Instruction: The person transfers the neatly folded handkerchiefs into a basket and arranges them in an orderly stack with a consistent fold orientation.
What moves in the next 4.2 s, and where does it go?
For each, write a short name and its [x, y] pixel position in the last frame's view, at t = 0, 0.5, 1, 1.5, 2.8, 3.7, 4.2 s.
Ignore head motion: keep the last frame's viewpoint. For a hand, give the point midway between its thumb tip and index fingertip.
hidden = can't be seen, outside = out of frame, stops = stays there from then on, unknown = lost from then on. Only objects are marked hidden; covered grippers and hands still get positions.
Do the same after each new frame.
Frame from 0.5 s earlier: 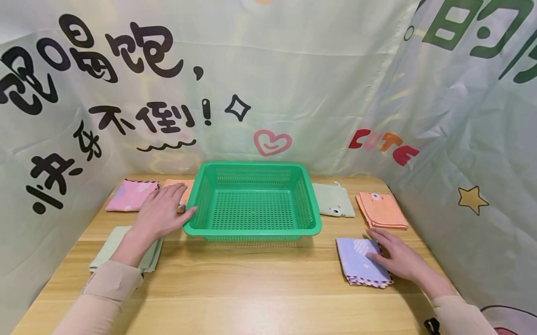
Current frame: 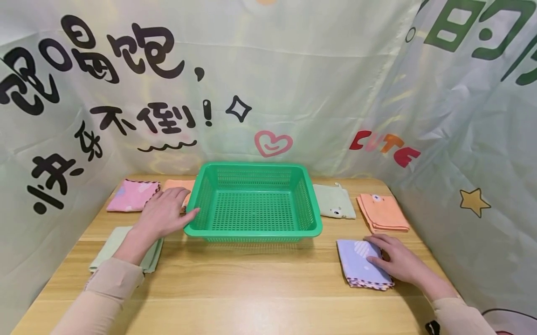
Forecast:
lavender handkerchief with striped edge: [363, 263] [363, 263] [364, 264] [363, 264] [356, 247] [357, 232] [360, 222]
right hand: [372, 251] [370, 251] [370, 250] [371, 248] [372, 234] [378, 220] [381, 213]

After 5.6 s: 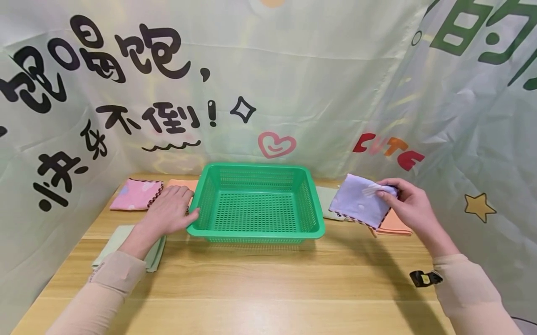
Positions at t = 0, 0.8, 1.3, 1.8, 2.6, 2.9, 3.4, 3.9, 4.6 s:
lavender handkerchief with striped edge: [361, 200] [344, 190] [330, 189] [316, 190] [292, 203] [284, 207] [274, 215] stops
right hand: [383, 191] [365, 179] [349, 176] [334, 177] [306, 190] [297, 194] [286, 203] [285, 209] [286, 211]

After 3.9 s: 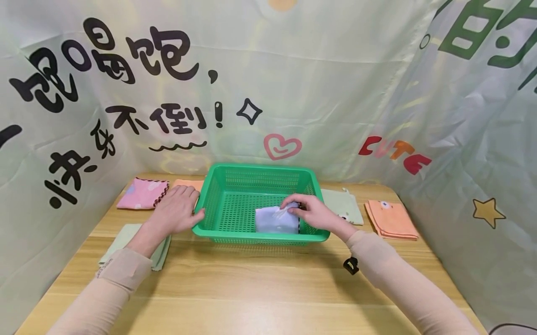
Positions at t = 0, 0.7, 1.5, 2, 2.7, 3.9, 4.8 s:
right hand: [289, 210] [291, 212] [292, 212] [292, 209] [299, 201] [326, 192] [348, 191]

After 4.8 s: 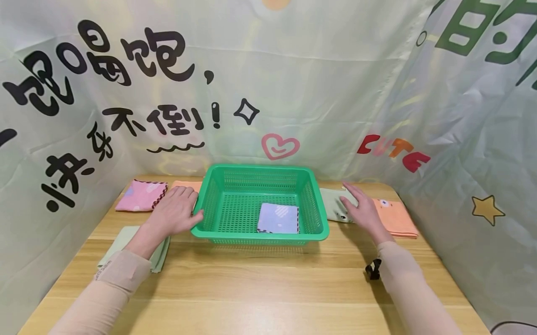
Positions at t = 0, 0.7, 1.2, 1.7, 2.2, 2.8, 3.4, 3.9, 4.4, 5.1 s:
pale green bear handkerchief: [338, 205] [338, 205] [338, 205] [340, 205] [341, 205] [342, 205] [342, 205] [344, 203] [347, 201] [352, 196]
right hand: [347, 190] [349, 192] [348, 193] [348, 195] [348, 196] [347, 194] [350, 192] [355, 191] [360, 189] [368, 184]

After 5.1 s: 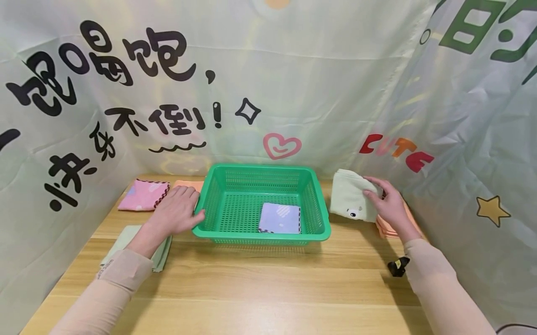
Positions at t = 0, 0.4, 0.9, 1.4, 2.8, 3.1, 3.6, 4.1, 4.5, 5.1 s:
pale green bear handkerchief: [353, 196] [354, 193] [352, 186] [348, 179] [313, 181] [307, 183] [296, 187] [286, 190] [276, 193] [259, 198]
right hand: [370, 184] [372, 180] [370, 175] [367, 168] [329, 167] [322, 171] [311, 174] [301, 177] [290, 181] [274, 185]

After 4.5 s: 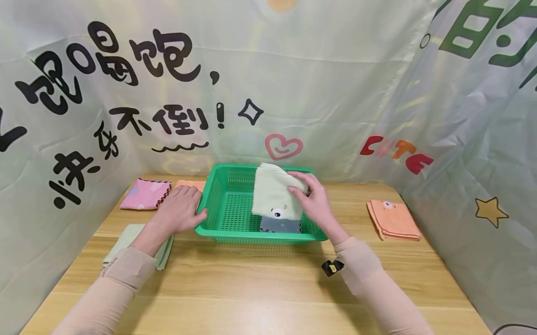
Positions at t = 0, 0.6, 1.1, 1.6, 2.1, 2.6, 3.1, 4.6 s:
pale green bear handkerchief: [278, 193] [262, 197] [249, 201] [241, 209] [242, 216] stops
right hand: [292, 181] [276, 185] [263, 186] [254, 194] [253, 204] [255, 199] [257, 196] [303, 183]

